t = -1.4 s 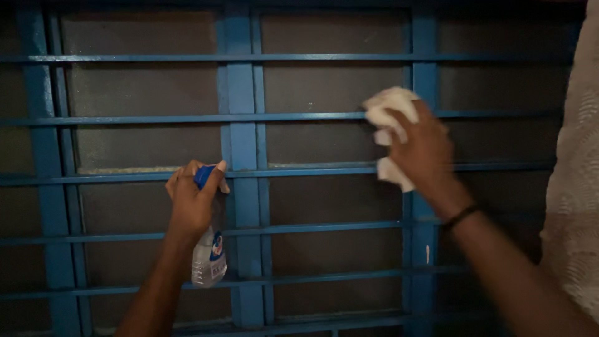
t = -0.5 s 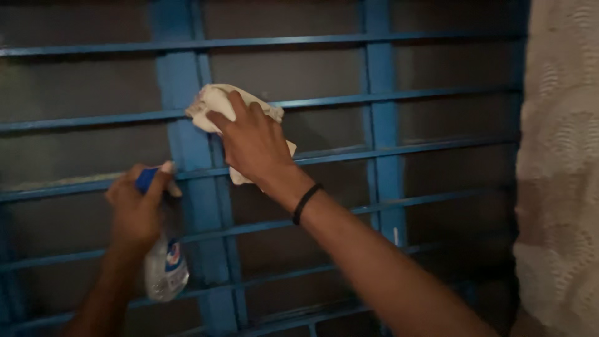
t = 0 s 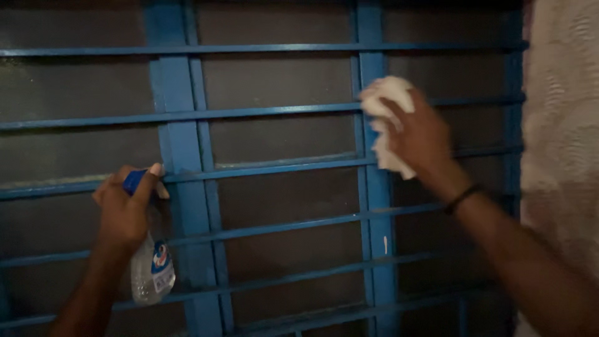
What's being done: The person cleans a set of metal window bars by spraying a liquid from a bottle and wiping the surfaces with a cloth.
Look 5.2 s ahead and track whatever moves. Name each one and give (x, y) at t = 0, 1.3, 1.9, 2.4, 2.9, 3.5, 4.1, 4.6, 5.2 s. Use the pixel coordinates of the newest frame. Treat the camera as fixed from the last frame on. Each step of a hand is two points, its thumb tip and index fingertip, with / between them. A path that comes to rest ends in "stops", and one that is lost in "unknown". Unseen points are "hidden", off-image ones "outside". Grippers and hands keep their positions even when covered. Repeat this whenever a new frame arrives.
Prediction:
clear spray bottle with blue nozzle: (152, 248) outside outside outside outside outside outside outside outside
white cleaning cloth: (388, 117) (393, 246) (425, 260) (426, 284) (423, 316) (373, 278) (277, 283) (354, 258) (316, 269)
left hand: (155, 172)/(154, 195) (246, 309)/(255, 336) outside outside outside (193, 306)/(211, 306) (205, 311)/(216, 305) (204, 305)/(215, 311) (218, 303)/(226, 309)
right hand: (387, 125)/(385, 103) (393, 254)/(387, 229) (423, 264)/(416, 244) (427, 291)/(420, 266) (422, 323)/(414, 296) (367, 286)/(373, 261) (272, 297)/(275, 266) (343, 255)/(352, 240) (307, 282)/(307, 256)

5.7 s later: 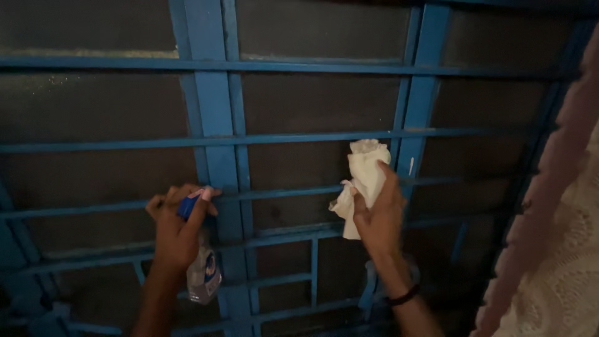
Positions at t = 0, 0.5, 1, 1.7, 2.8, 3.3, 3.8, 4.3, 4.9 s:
clear spray bottle with blue nozzle: (202, 257) (206, 260) (209, 256) stops
white cleaning cloth: (365, 183) (365, 240) (366, 299) (347, 328) outside outside (336, 189) (313, 169) (363, 165)
left hand: (209, 194)/(217, 197) (212, 195)/(221, 200) (211, 191)/(221, 200) (217, 196)/(223, 200) (214, 202)/(222, 203) (215, 200)/(223, 199) (216, 189)/(223, 195) (218, 188)/(223, 197) (221, 192)/(223, 205)
right hand: (355, 193)/(382, 162) (375, 242)/(369, 221) (375, 271)/(359, 255) (359, 298)/(336, 292) (363, 317)/(337, 309) (353, 334)/(331, 318) (334, 191)/(371, 168) (300, 181)/(314, 148) (340, 186)/(372, 155)

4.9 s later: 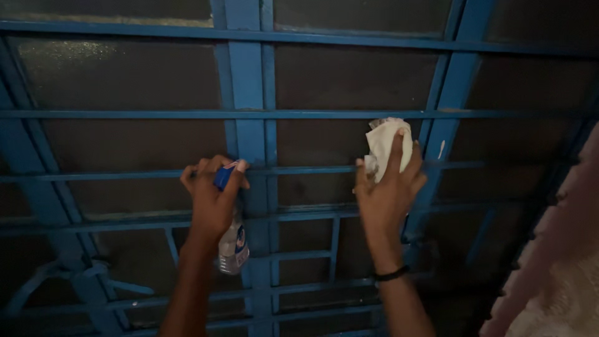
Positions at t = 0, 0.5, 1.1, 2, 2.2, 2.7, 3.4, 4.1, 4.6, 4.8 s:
white cleaning cloth: (387, 148) (353, 149) (380, 156) (360, 151) (404, 151) (285, 153) (315, 155) (415, 160) (350, 165) (281, 166)
left hand: (244, 168)/(245, 182) (243, 166)/(243, 186) (236, 162)/(242, 173) (233, 165)/(239, 176) (238, 166)/(240, 183) (232, 164)/(238, 174) (235, 165)/(239, 181) (235, 163)/(242, 172) (229, 161)/(237, 173) (232, 162)/(237, 175)
right hand: (363, 169)/(399, 137) (337, 161)/(359, 133) (375, 178)/(388, 146) (361, 165)/(370, 134) (402, 162)/(417, 132) (278, 181)/(280, 140) (306, 182)/(315, 149) (414, 175)/(412, 146) (344, 185)/(353, 153) (271, 192)/(268, 159)

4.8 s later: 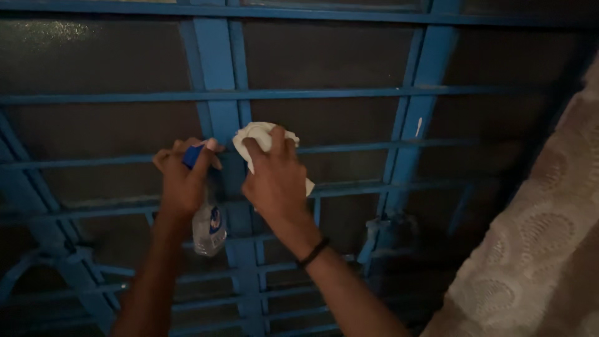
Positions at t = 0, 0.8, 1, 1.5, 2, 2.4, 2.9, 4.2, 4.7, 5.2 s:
clear spray bottle with blue nozzle: (209, 213) (209, 218) (211, 217) (210, 217) (207, 218) (204, 218) (203, 216) (257, 333) outside outside
white cleaning cloth: (266, 148) (334, 153) (262, 157) (396, 160) (350, 179) (265, 187) (361, 179) (371, 190) stops
left hand: (214, 144)/(221, 157) (217, 149)/(223, 163) (216, 147)/(219, 166) (213, 146)/(220, 160) (211, 150)/(218, 162) (208, 148)/(215, 160) (207, 145)/(214, 158) (245, 262)/(257, 277) (192, 316)/(207, 333) (221, 327)/(229, 330)
right hand: (257, 174)/(252, 140) (320, 175)/(329, 143) (256, 190)/(252, 150) (386, 178)/(396, 145) (336, 179)/(363, 160) (252, 214)/(254, 175) (354, 183)/(371, 158) (368, 211)/(369, 180) stops

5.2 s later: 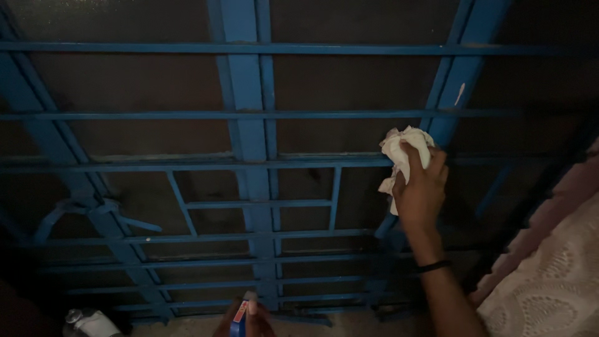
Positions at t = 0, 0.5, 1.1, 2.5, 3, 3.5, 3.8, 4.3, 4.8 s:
clear spray bottle with blue nozzle: (241, 323) (208, 253) (215, 220) (219, 225) (219, 225) (214, 227) (214, 227) (223, 229) (220, 231)
white cleaning cloth: (404, 157) (373, 189) (311, 196) (313, 198) (315, 198) (323, 197) (300, 207) (307, 205) (332, 206)
left hand: (243, 272)/(251, 276) (209, 196)/(200, 182) (206, 164)/(216, 164) (215, 166)/(219, 167) (212, 167)/(215, 167) (211, 170)/(213, 167) (213, 173)/(213, 170) (224, 175)/(222, 166) (226, 174)/(220, 158)
right hand: (400, 177)/(404, 145) (373, 201)/(383, 170) (304, 205)/(315, 175) (303, 206)/(313, 178) (306, 204)/(317, 182) (321, 207)/(325, 181) (294, 216)/(295, 188) (298, 213)/(310, 186) (327, 216)/(334, 189)

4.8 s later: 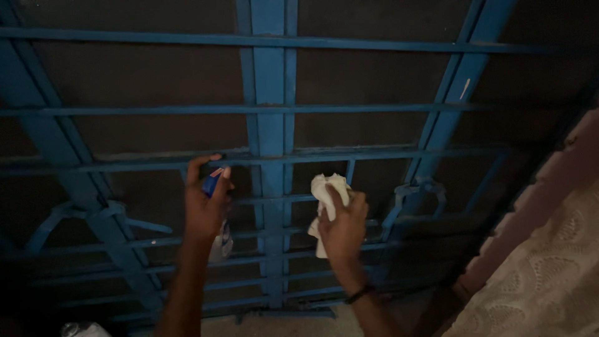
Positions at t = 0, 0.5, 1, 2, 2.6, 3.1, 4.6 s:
clear spray bottle with blue nozzle: (223, 229) (217, 226) (214, 233) (305, 288) (280, 258) (271, 253) (281, 256)
white cleaning cloth: (328, 201) (339, 197) (336, 207) (345, 315) (372, 231) (347, 232) (344, 226)
left hand: (227, 174)/(220, 158) (223, 174)/(214, 159) (220, 174)/(211, 161) (311, 243)/(311, 259) (287, 205)/(286, 203) (272, 201)/(279, 209) (281, 204)/(284, 205)
right hand: (323, 211)/(329, 185) (339, 207)/(343, 180) (337, 221)/(336, 193) (347, 306)/(349, 288) (373, 236)/(377, 212) (339, 241)/(339, 219) (339, 240)/(338, 216)

